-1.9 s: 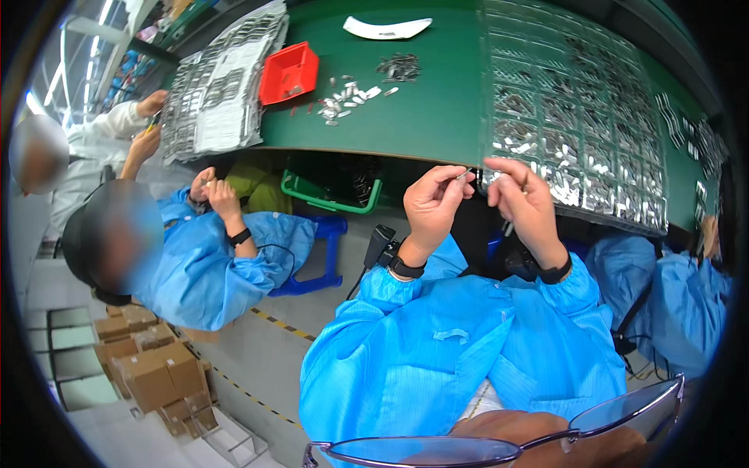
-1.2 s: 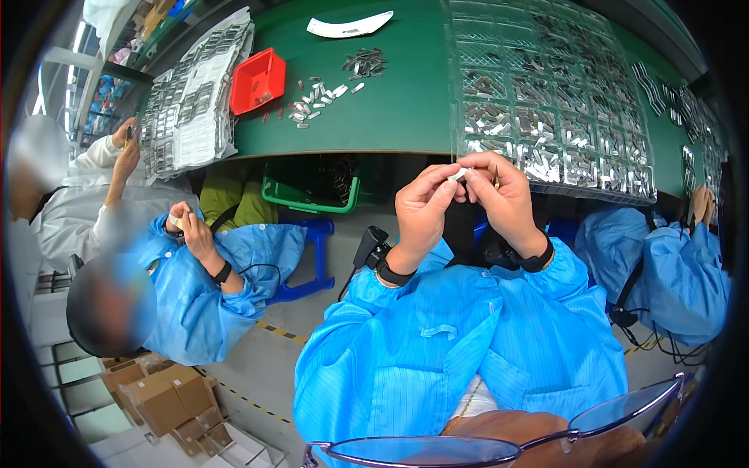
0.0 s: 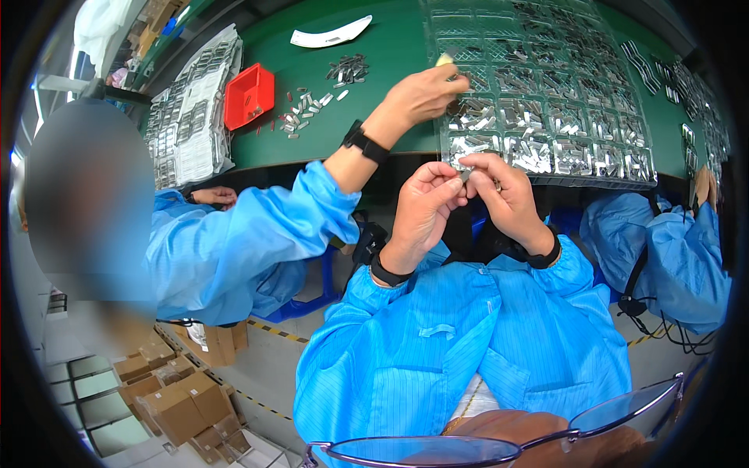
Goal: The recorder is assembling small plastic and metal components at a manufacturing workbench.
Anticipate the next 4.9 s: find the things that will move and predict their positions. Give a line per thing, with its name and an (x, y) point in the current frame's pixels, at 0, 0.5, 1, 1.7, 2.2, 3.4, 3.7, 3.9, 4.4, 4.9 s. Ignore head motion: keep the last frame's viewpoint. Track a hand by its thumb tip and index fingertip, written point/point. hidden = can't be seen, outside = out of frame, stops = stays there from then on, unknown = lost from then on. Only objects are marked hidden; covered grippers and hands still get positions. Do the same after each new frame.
gold-handled craft knife: (497, 187) (505, 185) (521, 188) (523, 184) (550, 178) hidden hidden hidden hidden hidden
bunch of small silver parts: (304, 110) (304, 110) (304, 110) (304, 110) (304, 110) (304, 110) (294, 120) (313, 106) (320, 100) (375, 72)
small silver oblong part: (463, 174) (478, 179) (484, 179) (504, 180) hidden hidden hidden hidden hidden hidden
left hand: (454, 182)/(454, 172) (464, 182)/(469, 174) (473, 184)/(478, 176) (487, 186)/(495, 181) (479, 124)/(478, 125) (380, 78)/(355, 60) (354, 87)/(330, 71) (300, 111)/(284, 106) (322, 98)/(299, 82) (375, 62)/(359, 57)
right hand: (474, 179)/(463, 166) (488, 189)/(480, 156) (492, 189)/(488, 162) (508, 181)/(504, 173) (533, 161)/(526, 159) (532, 169)/(526, 168) (528, 167)/(520, 164) (528, 162)/(520, 161) (507, 161)/(500, 161) (497, 163)/(490, 162)

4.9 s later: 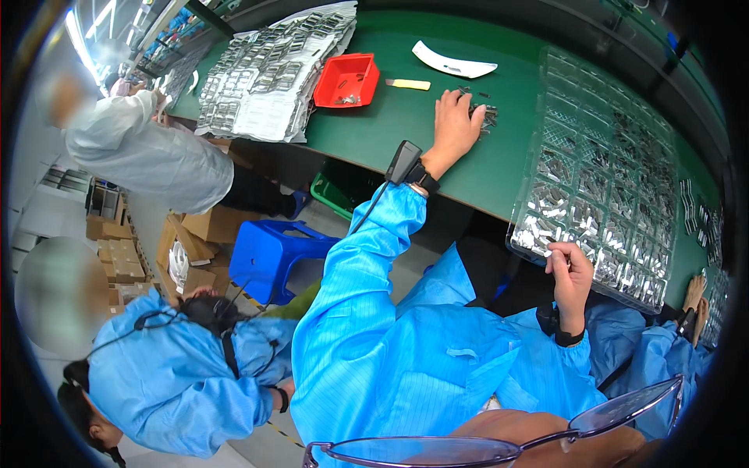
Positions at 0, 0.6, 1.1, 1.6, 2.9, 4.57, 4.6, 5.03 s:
gold-handled craft knife: hidden hidden hidden hidden (559, 258) (573, 277) stops
red plastic bin: (346, 81) (346, 81) (343, 80) (381, 61) (389, 58) stops
bunch of small silver parts: (477, 118) (462, 121) stops
left hand: (482, 110)/(468, 97) (456, 104)/(458, 93) (374, 93)/(355, 89) (409, 78)/(399, 77) (454, 145)/(455, 141) (434, 97)/(433, 96) (433, 99)/(433, 97) (427, 103)/(425, 98)
right hand: (555, 252)/(550, 249) (566, 265)/(560, 260) (558, 249)/(552, 248) (544, 228)/(538, 227) (544, 246)/(539, 241) (556, 265)/(552, 259) stops

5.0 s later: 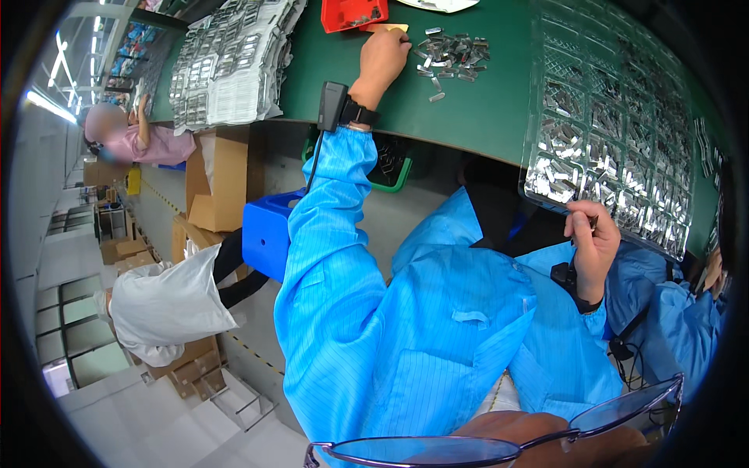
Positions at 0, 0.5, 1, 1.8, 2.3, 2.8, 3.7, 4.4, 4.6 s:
gold-handled craft knife: (592, 227) (588, 227) hidden hidden hidden (488, 198) (485, 187) (434, 150) (422, 154)
small silver oblong part: hidden (394, 45) (406, 93) (427, 126) (507, 100) (501, 125) (463, 157) (412, 138) (396, 145)
left hand: (407, 46)/(403, 40) (392, 54)/(390, 47) (399, 117)/(403, 99) (421, 130)/(423, 128) (498, 100)/(500, 100) (494, 126)/(499, 128) (461, 162)/(466, 150) (400, 131)/(414, 141) (387, 135)/(400, 147)
right hand: (575, 214)/(570, 207) (571, 215)/(565, 208) (570, 221)/(566, 215) (519, 217)/(517, 219) (496, 200)/(496, 200) (485, 190)/(487, 186) (481, 150)/(479, 158) (416, 152)/(409, 116) (402, 157)/(391, 123)

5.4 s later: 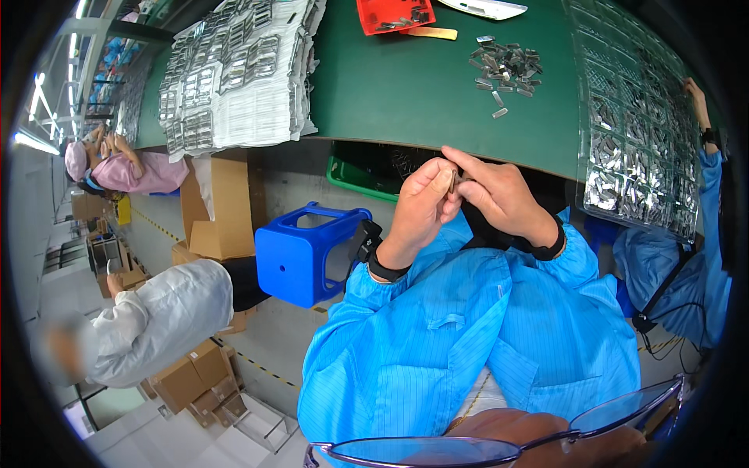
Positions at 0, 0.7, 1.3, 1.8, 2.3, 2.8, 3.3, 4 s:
gold-handled craft knife: (482, 185) (531, 155) (540, 182) (548, 213) (518, 226) (522, 196) (525, 181) (533, 173)
small silver oblong part: (500, 112) (506, 122) (511, 129) (512, 136) (467, 126) (466, 147) (466, 134) hidden
small silver oblong part: (497, 98) (496, 102) (522, 116) (543, 128) stops
left hand: (442, 167)/(453, 183) (435, 155)/(440, 153) (498, 149)/(500, 137) (508, 163)/(512, 134) (470, 150)/(466, 124) (465, 158)/(468, 142) (467, 137)/(464, 133) (500, 159)/(504, 164)
right hand: (462, 186)/(449, 153) (508, 140)/(502, 117) (512, 168)/(517, 142) (538, 190)/(533, 198) (505, 228)/(496, 243) (505, 201)/(498, 210) (505, 183)/(500, 178) (517, 162)/(508, 153)

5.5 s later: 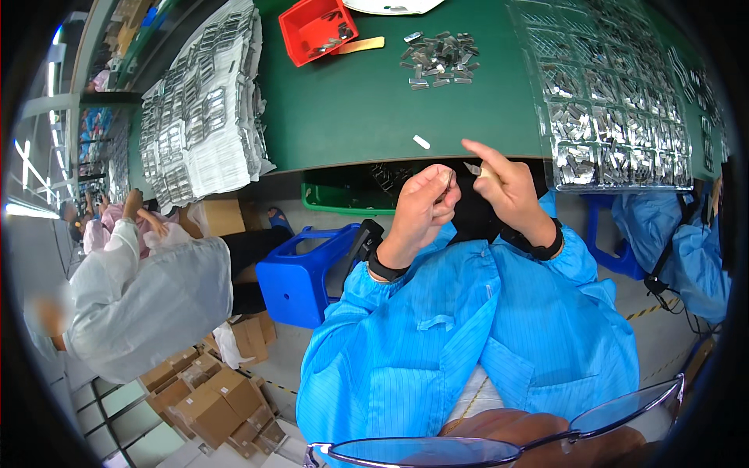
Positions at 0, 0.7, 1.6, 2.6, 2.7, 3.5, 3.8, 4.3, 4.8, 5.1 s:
gold-handled craft knife: (489, 174) (453, 169) (479, 177) (439, 187) (436, 189) (446, 189) (448, 189) (437, 184) (461, 129) (469, 150)
small silver oblong part: (421, 142) (434, 145) (443, 180) (412, 183) (413, 183) (414, 193) (415, 195) (418, 185) hidden hidden
small silver oblong part: hidden hidden hidden hidden hidden hidden hidden hidden (422, 85) (431, 110)
small silver oblong part: hidden hidden hidden hidden hidden hidden hidden hidden (415, 81) (428, 104)
left hand: (443, 171)/(452, 184) (386, 177)/(393, 178) (426, 174)/(442, 184) (403, 180)/(416, 177) (403, 181)/(416, 179) (404, 184)/(418, 194) (405, 185)/(418, 196) (409, 184)/(422, 195) (406, 193)/(409, 190) (391, 178)/(399, 171)
right hand: (469, 183)/(465, 154) (443, 161)/(434, 148) (455, 179)/(446, 144) (429, 190)/(414, 162) (426, 191)/(410, 162) (432, 197)/(409, 174) (432, 195)/(411, 176) (417, 194)/(413, 182) (441, 116)/(431, 95) (454, 140)/(441, 117)

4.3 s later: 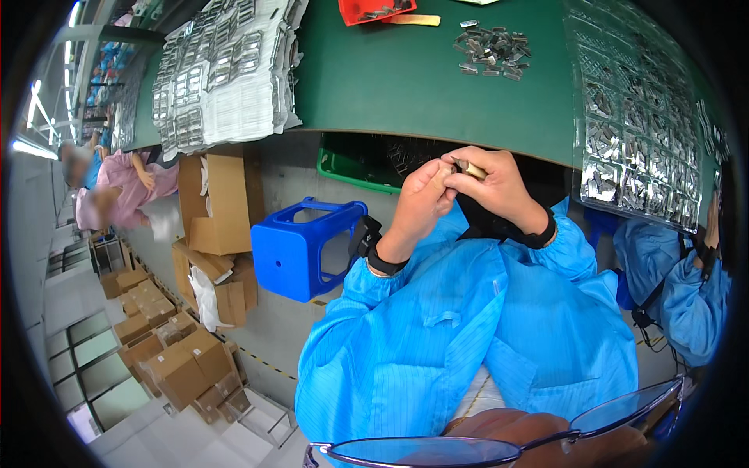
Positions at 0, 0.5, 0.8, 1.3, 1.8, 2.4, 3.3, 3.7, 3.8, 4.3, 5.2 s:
gold-handled craft knife: (472, 170) (499, 122) (504, 144) (508, 164) (516, 158) (499, 164) (496, 163) (496, 141) (509, 134) (506, 161) (514, 174)
small silver oblong part: hidden (469, 71) (473, 97) (479, 131) (477, 155) (470, 161) (470, 166) (464, 171) hidden hidden hidden
small silver oblong part: hidden (466, 65) (475, 90) (476, 92) (476, 92) (476, 92) (476, 92) (476, 92) (473, 92) (471, 134) (476, 161)
left hand: (442, 165)/(452, 178) (437, 174)/(440, 171) (424, 155)/(433, 149) (444, 149)/(452, 147) (470, 154)/(477, 149) (462, 153)/(471, 159) (462, 158)/(473, 166) (458, 163)/(463, 167) (448, 163)/(450, 166) (434, 145)/(444, 151) (465, 154)/(468, 167)
right hand: (450, 175)/(448, 163) (482, 106)/(476, 82) (490, 132)/(483, 106) (493, 152)/(488, 134) (486, 155)/(490, 135) (490, 166)/(487, 134) (487, 166)/(478, 142) (479, 142)/(479, 120) (486, 123)/(483, 98) (483, 153)/(480, 136) (488, 164)/(487, 127)

